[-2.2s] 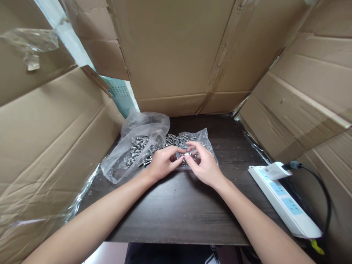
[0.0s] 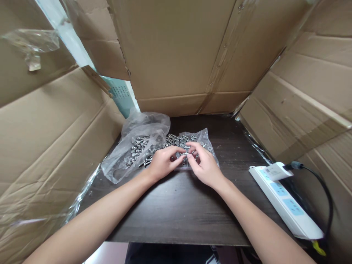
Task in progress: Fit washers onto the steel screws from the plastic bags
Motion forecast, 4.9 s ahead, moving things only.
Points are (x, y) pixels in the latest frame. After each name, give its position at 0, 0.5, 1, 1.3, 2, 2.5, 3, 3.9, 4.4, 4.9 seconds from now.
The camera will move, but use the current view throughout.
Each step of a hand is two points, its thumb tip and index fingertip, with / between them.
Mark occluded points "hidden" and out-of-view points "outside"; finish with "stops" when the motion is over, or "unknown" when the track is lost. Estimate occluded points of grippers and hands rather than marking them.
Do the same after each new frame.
small steel screw with washer: (185, 154) (185, 154) (185, 155) (185, 155) (185, 155) (186, 155) (185, 154) (183, 141) (184, 145) (184, 146)
left hand: (184, 156)/(185, 153) (184, 157)/(185, 154) (184, 157)/(186, 154) (184, 157)/(186, 154) (184, 157)/(186, 154) (184, 158)/(186, 155) (184, 157)/(186, 154) (180, 144)/(183, 141) (182, 148)/(184, 144) (182, 148)/(185, 145)
right hand: (189, 154)/(185, 145) (188, 155)/(184, 146) (187, 156)/(185, 145) (187, 155)/(185, 146) (186, 157)/(184, 147) (186, 158)/(184, 146) (187, 156)/(185, 146) (185, 144)/(179, 139) (185, 146)/(182, 139) (185, 147)/(183, 139)

